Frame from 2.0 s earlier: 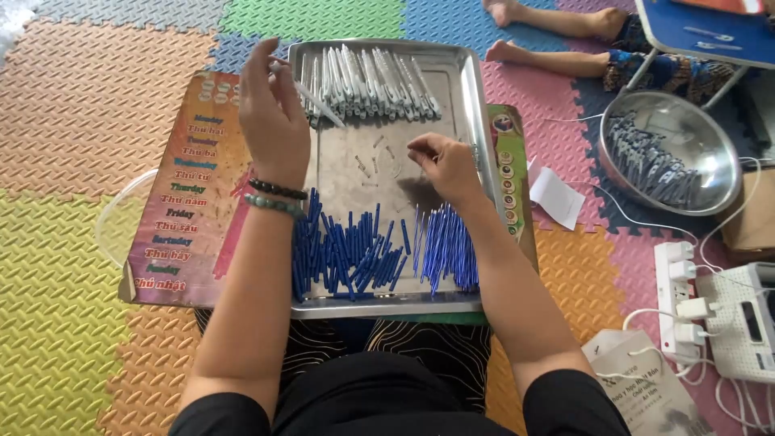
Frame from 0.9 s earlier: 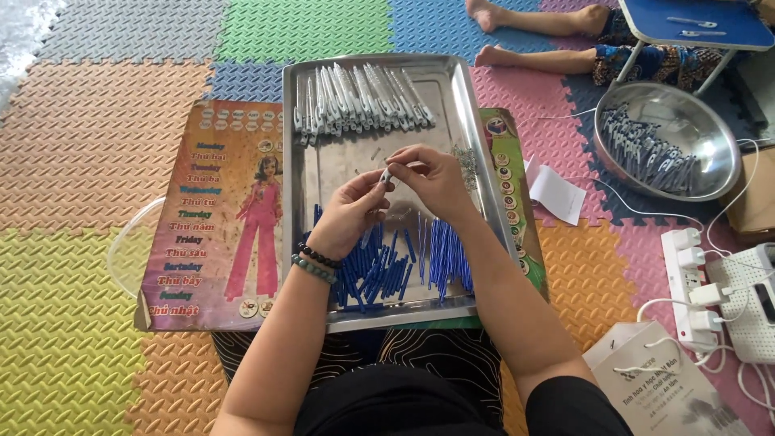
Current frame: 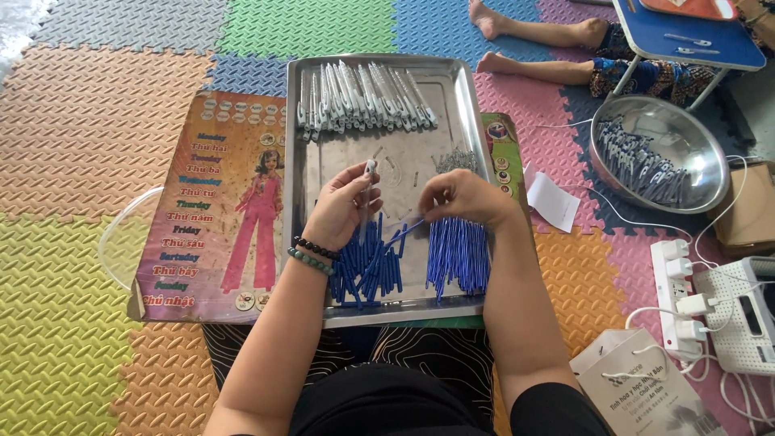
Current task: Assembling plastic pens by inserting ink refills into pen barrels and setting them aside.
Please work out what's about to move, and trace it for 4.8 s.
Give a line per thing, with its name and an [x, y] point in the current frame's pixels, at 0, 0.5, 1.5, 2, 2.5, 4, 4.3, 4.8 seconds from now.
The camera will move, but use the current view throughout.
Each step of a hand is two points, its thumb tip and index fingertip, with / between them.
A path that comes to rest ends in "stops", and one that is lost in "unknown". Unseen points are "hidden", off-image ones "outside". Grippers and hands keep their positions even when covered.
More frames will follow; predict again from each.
clear pen barrel with white clip: [366, 197] [388, 212] [361, 183] [370, 193] [390, 209] [391, 201] [394, 205] [392, 197]
thin blue ink refill: [409, 226] [423, 140] [362, 189] [370, 197] hidden hidden hidden hidden
left hand: [365, 177]/[369, 164] [391, 193]/[398, 176] [347, 162]/[353, 142] [362, 167]/[367, 152] [395, 189]/[395, 173] [397, 204]/[398, 182] [403, 210]/[398, 185] [399, 205]/[395, 180]
right hand: [422, 221]/[422, 215] [408, 157]/[420, 140] [382, 224]/[384, 217] [411, 187]/[410, 181] [413, 154]/[424, 133] [423, 147]/[419, 142] [414, 153]/[417, 147] [407, 159]/[406, 158]

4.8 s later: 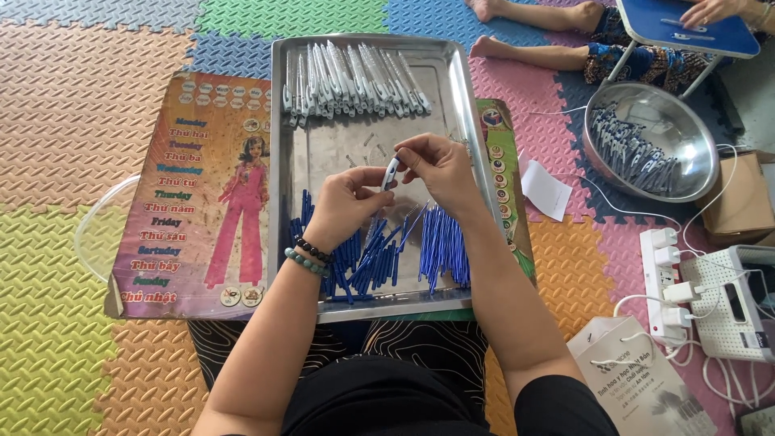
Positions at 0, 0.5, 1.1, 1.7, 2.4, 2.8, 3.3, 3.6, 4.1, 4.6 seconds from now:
clear pen barrel with white clip: [383, 190] [382, 190] [367, 180] [249, 157] [237, 194] stops
clear pen barrel with white clip: hidden hidden hidden hidden hidden [293, 89] [303, 86] [289, 111] [387, 190] [386, 190]
left hand: [390, 198]/[386, 172] [385, 199]/[384, 172] [369, 185]/[358, 147] [256, 169]/[233, 119] [281, 181]/[272, 170] [287, 146]/[282, 123] [298, 127]/[304, 93] [289, 100]/[262, 69] [384, 181]/[388, 170] [382, 179]/[389, 170]
right hand: [399, 151]/[398, 150] [399, 155]/[400, 156] [404, 150]/[404, 143] [412, 215]/[407, 208] [414, 220]/[412, 214] [410, 212]/[408, 206] [408, 171]/[408, 165] [408, 158]/[409, 144] [395, 158]/[402, 152] [397, 163]/[403, 157]

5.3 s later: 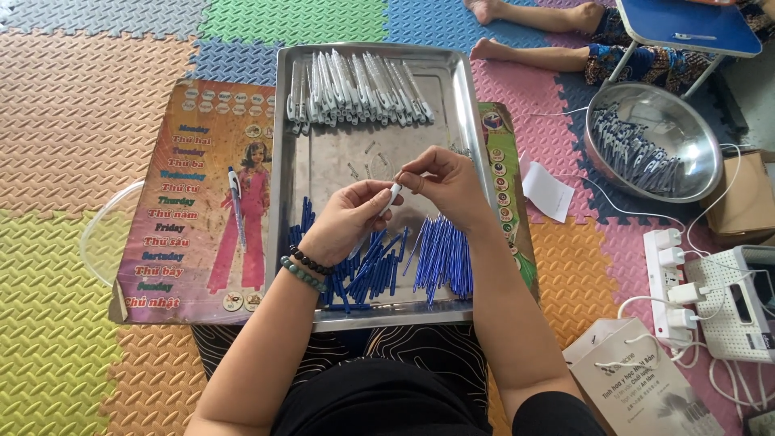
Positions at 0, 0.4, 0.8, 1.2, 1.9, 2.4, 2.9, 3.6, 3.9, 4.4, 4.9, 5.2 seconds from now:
clear pen barrel with white clip: [389, 201] [350, 191] [263, 242] [262, 246] [261, 244] [334, 257] [363, 189] [359, 189] [371, 199] [378, 211] stops
thin blue ink refill: hidden hidden hidden hidden hidden hidden hidden hidden [419, 151] [415, 138] [417, 138] [386, 173]
pile of thin blue ink refills: [443, 257] [443, 257] [442, 246] [434, 221] [451, 213] [445, 207] [448, 204] [429, 215] stops
pile of dark blue pen plungers: [355, 265] [355, 265] [355, 265] [355, 265] [329, 200] [351, 186] stops
left hand: [386, 191]/[394, 184] [360, 194]/[361, 177] [282, 248]/[266, 217] [275, 244]/[265, 219] [272, 244]/[269, 220] [339, 267]/[337, 249] [366, 199]/[368, 180] [352, 164]/[354, 150] [370, 183]/[373, 165] [380, 197]/[385, 176] stops
right hand: [399, 179]/[406, 172] [413, 191]/[414, 151] [426, 300]/[397, 287] [404, 251]/[379, 237] [326, 243]/[315, 239] [394, 259]/[396, 247] [396, 243]/[398, 238] [394, 255]/[395, 251] [436, 120]/[435, 115] [437, 113]/[438, 101] [444, 107]/[449, 97] [396, 137]/[396, 133]

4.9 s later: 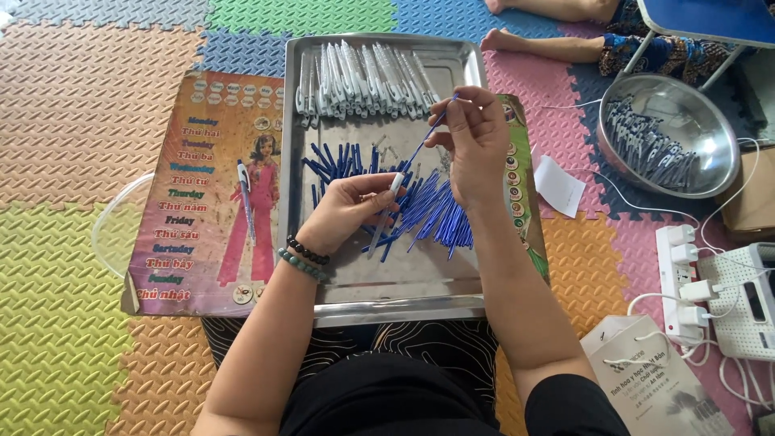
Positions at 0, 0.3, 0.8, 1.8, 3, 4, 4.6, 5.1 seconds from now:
clear pen barrel with white clip: [385, 212] [382, 209] [348, 176] [394, 210] [389, 212] [358, 188] [301, 194] [250, 199]
thin blue ink refill: [427, 136] [396, 171] [354, 187] hidden hidden hidden hidden hidden
dark blue pen plunger: [378, 245] [378, 245] [375, 248] [408, 158] [400, 170] hidden hidden hidden
left hand: [389, 199]/[396, 176] [386, 194]/[393, 174] [338, 157]/[340, 134] [392, 197]/[396, 176] [388, 194]/[395, 176] [359, 172]/[358, 154] [242, 166]/[227, 149] [299, 111]/[289, 107]
right hand: [455, 103]/[460, 93] [406, 135]/[406, 130] [382, 258]/[380, 245] [410, 143]/[413, 133] [397, 167]/[401, 166] [419, 145]/[422, 143] [414, 170]/[425, 168] [421, 172]/[430, 175]

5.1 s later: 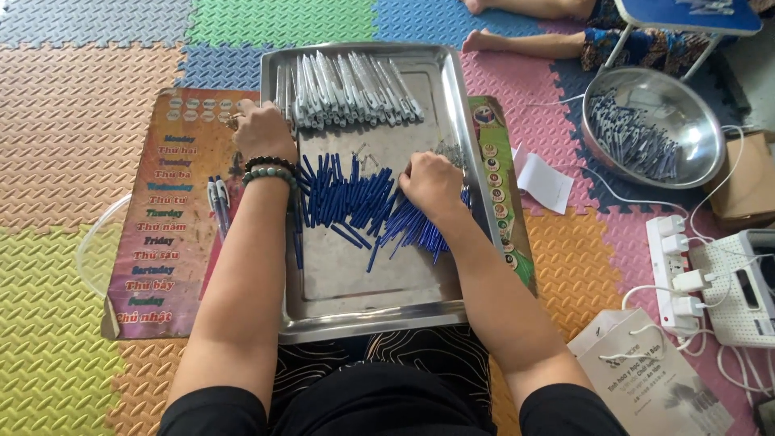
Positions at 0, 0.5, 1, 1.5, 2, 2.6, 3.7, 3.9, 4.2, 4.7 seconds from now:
clear pen barrel with white clip: [281, 97] [274, 107] [374, 219] [370, 219] [357, 212] [349, 212] [369, 235] [359, 226] [347, 213] [363, 225]
thin blue ink refill: hidden hidden hidden hidden hidden [394, 227] [387, 186] [361, 227] [351, 217] hidden
dark blue pen plunger: [373, 256] [373, 256] [373, 256] [373, 256] [373, 256] [373, 256] [373, 256] [373, 256] [374, 259] [387, 156]
left hand: [278, 121]/[267, 117] [281, 95]/[271, 87] [369, 194]/[374, 182] [369, 199]/[374, 187] [352, 188]/[359, 172] [345, 183]/[347, 160] [376, 219]/[385, 194] [359, 202]/[367, 170] [341, 189]/[345, 153] [365, 205]/[374, 187]
right hand: [404, 177]/[413, 179] [397, 149]/[398, 141] [379, 159]/[381, 155] [372, 175]/[375, 171] [385, 186]/[384, 182] [413, 233]/[405, 224] [398, 152]/[400, 148] [379, 194]/[373, 188] [380, 268]/[372, 261] [390, 148]/[393, 128]

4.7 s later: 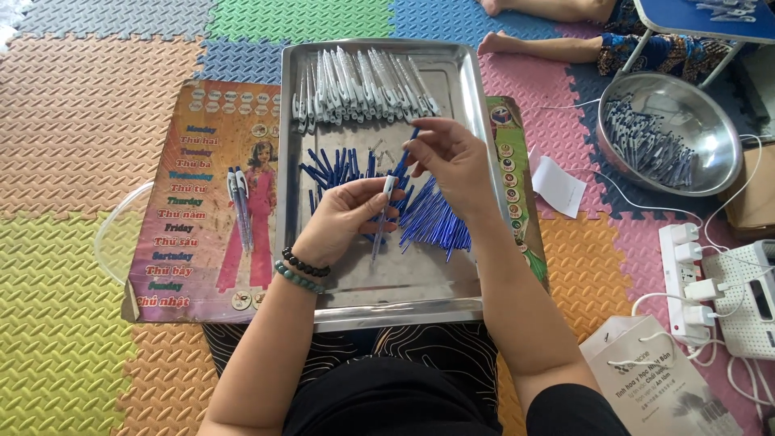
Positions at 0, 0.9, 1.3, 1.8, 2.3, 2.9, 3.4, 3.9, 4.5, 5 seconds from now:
clear pen barrel with white clip: [381, 217] [382, 219] [382, 220] [374, 213] [235, 166] [219, 211] stops
clear pen barrel with white clip: hidden hidden hidden hidden hidden hidden [304, 88] [297, 77] [388, 205] [379, 213]
dark blue pen plunger: [407, 151] [396, 173] [394, 178] hidden hidden hidden hidden hidden hidden hidden
left hand: [382, 199]/[391, 182] [382, 199]/[392, 185] [382, 198]/[392, 185] [374, 192]/[381, 177] [246, 171]/[227, 151] [287, 132]/[283, 114] [319, 123]/[310, 119] [290, 64]/[285, 63] [396, 190]/[395, 182] [387, 188]/[386, 180]
right hand: [410, 144]/[414, 124] [400, 164]/[396, 158] [393, 178]/[393, 177] [409, 153]/[408, 146] [431, 163]/[430, 160] [422, 186]/[421, 185] [439, 162]/[441, 161] [431, 155]/[434, 155] [410, 150]/[415, 144] [390, 176]/[396, 170]

